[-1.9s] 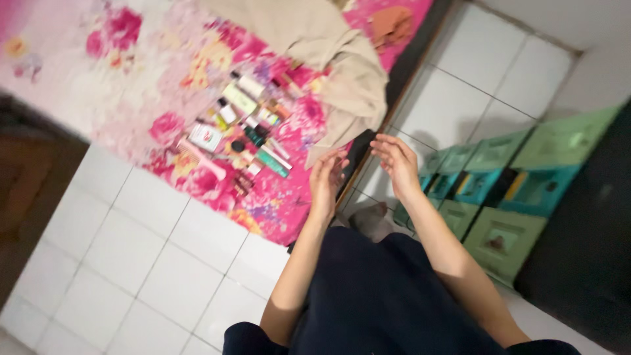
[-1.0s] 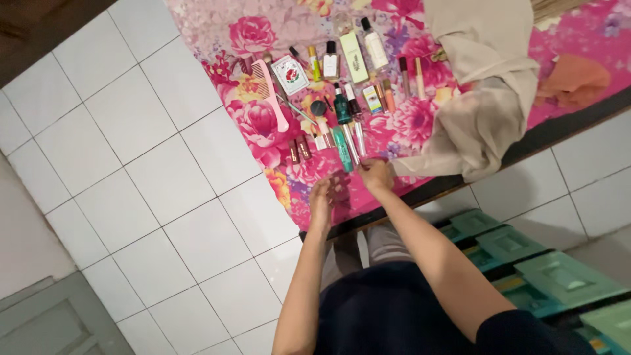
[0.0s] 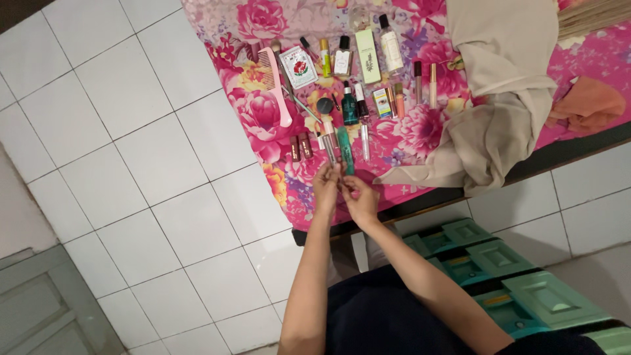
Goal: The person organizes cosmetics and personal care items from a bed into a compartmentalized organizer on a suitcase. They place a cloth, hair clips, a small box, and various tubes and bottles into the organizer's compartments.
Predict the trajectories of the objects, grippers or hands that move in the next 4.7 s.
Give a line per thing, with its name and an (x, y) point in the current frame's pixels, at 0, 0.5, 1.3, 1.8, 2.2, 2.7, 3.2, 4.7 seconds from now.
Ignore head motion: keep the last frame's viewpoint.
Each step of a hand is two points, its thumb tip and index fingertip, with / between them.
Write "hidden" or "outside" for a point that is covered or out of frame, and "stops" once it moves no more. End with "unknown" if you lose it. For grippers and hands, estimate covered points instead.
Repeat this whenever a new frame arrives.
slim pink cosmetic tube: (330, 152) (316, 168) (322, 170) (323, 174) (327, 180) (383, 204) (546, 253) outside
teal mascara tube: (346, 150) (346, 150) (335, 163) (340, 168) (343, 170) (399, 184) (542, 216) outside
lilac lip gloss with silver cap: (365, 141) (365, 141) (365, 141) (376, 145) (374, 157) (418, 192) (607, 274) outside
left hand: (336, 166)/(339, 163) (319, 173)/(323, 172) (346, 179)/(337, 180) (351, 183)/(339, 186) (355, 189)/(344, 192) (416, 225)/(402, 225) (582, 304)/(557, 290) outside
right hand: (343, 185)/(345, 179) (345, 172)/(355, 171) (348, 187)/(348, 180) (375, 162)/(383, 159) (376, 172)/(381, 165) (421, 225)/(426, 211) (608, 326)/(621, 307) outside

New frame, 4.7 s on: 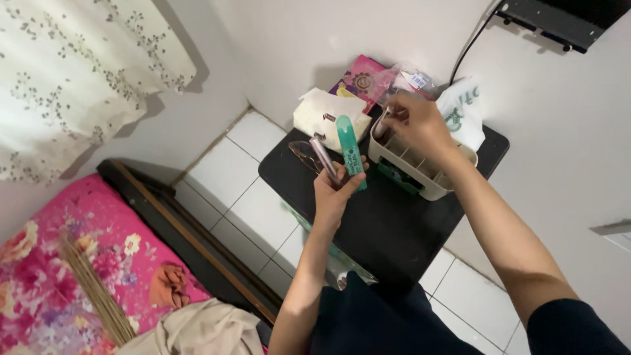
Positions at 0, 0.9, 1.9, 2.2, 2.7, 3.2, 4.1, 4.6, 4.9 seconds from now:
slim pink cosmetic tube: (324, 160) (336, 132) (353, 118) (360, 110) (398, 104) (406, 102) stops
teal mascara tube: (351, 151) (363, 129) (399, 104) (408, 96) (422, 93) (412, 106) (409, 107) (397, 112) (390, 115)
lilac lip gloss with silver cap: (383, 122) (378, 113) (377, 113) (377, 113) (383, 89) (394, 94) (388, 105) hidden hidden
left hand: (362, 176)/(342, 179) (368, 148)/(348, 148) (356, 123)/(364, 123) (368, 116)/(370, 106) (388, 106)/(384, 95) (391, 113)/(390, 97) (389, 107)/(388, 95) (384, 112)/(394, 98) (383, 106)/(392, 94)
right hand: (384, 121)/(387, 101) (384, 114)/(385, 100) (396, 100)/(396, 86) (404, 91)/(407, 75) (422, 87)/(426, 70) (412, 99)/(414, 85) (413, 102)/(413, 87) (400, 109)/(402, 90) (391, 112)/(394, 94)

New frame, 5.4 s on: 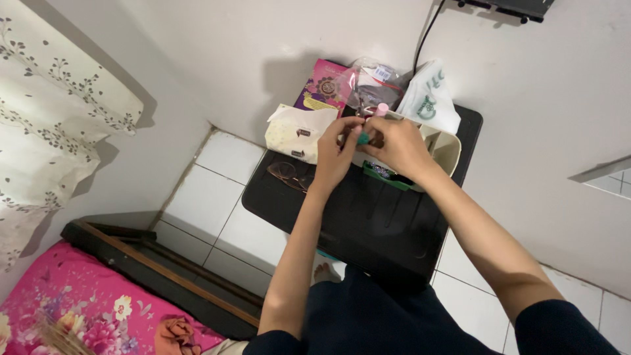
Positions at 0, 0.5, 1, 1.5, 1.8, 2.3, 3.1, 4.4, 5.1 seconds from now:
teal mascara tube: (363, 138) (367, 193) stops
left hand: (359, 129)/(361, 122) (358, 138)/(355, 131) (307, 213)/(314, 190) outside outside outside outside outside outside
right hand: (361, 149)/(367, 133) (393, 144)/(398, 132) (384, 200)/(374, 183) outside outside outside outside outside outside

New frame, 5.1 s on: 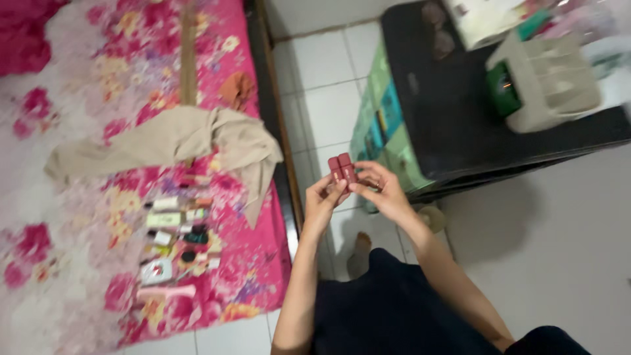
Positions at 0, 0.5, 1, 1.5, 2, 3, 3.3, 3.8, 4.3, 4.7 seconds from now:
dark red lipstick: (336, 172) (424, 148) (487, 91) (516, 68) (541, 62) (535, 68) (530, 70) (523, 75) (523, 75) hidden
dark red lipstick: (348, 170) (447, 152) (561, 99) (544, 98) (534, 100) (534, 99) (534, 98) (534, 98) (534, 98) hidden
left hand: (342, 184)/(343, 174) (430, 162)/(434, 150) (494, 102)/(500, 83) (520, 77)/(533, 56) (543, 62)/(567, 39) (540, 47)/(556, 36) (525, 45)/(539, 28) (416, 79)/(418, 70) (307, 155)/(310, 149) (235, 211)/(239, 207)
right hand: (354, 188)/(354, 169) (453, 171)/(459, 149) (576, 95)/(596, 82) (554, 83)/(575, 74) (564, 74)/(586, 61) (552, 45)/(565, 38) (561, 40)/(573, 41) (530, 64)/(539, 58) (343, 165)/(337, 156) (244, 199)/(241, 195)

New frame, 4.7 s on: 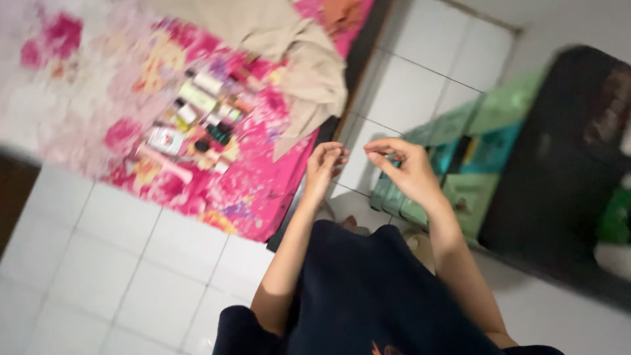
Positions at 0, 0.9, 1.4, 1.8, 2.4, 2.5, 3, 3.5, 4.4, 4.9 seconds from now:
pink lip tint with pale cap: (219, 159) (219, 159) (219, 159) (236, 139) (239, 138) (240, 135) (270, 125) (342, 91) outside outside
small white card of hair clips: (220, 168) (220, 168) (220, 168) (236, 148) (239, 148) (240, 146) (263, 134) (326, 96) (528, 126) (629, 141)
left hand: (336, 151)/(340, 148) (248, 169)/(252, 169) (229, 153)/(225, 152) (235, 149)/(229, 149) (238, 146)/(239, 151) (239, 145)/(240, 148) (260, 135)/(260, 135) (322, 100)/(324, 97) (521, 127)/(525, 121) (618, 142)/(621, 136)
right hand: (371, 155)/(367, 148) (265, 146)/(264, 145) (238, 149)/(243, 145) (236, 145)/(242, 142) (234, 141)/(237, 140) (234, 139)/(235, 137) (271, 131)/(272, 125) (340, 98)/(341, 87) outside outside

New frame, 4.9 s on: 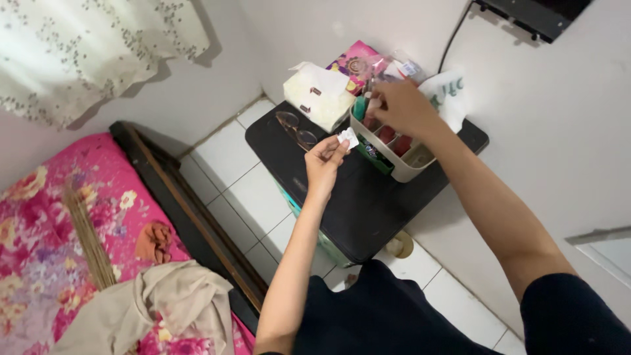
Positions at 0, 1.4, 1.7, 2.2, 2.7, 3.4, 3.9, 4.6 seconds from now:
small white card of hair clips: (348, 139) (412, 110) (394, 132) (388, 135) hidden hidden hidden hidden
left hand: (346, 144)/(345, 138) (370, 126)/(372, 119) (371, 132)/(373, 126) (370, 136)/(370, 132) (367, 138)/(368, 134) (349, 159)/(350, 153) (291, 205)/(294, 199) (179, 338)/(183, 327)
right hand: (372, 112)/(373, 97) (410, 89)/(414, 87) (388, 109)/(393, 109) (384, 114)/(388, 120) (385, 121)/(388, 121) (404, 131)/(403, 127) (310, 231)/(304, 220) (199, 330)/(187, 317)

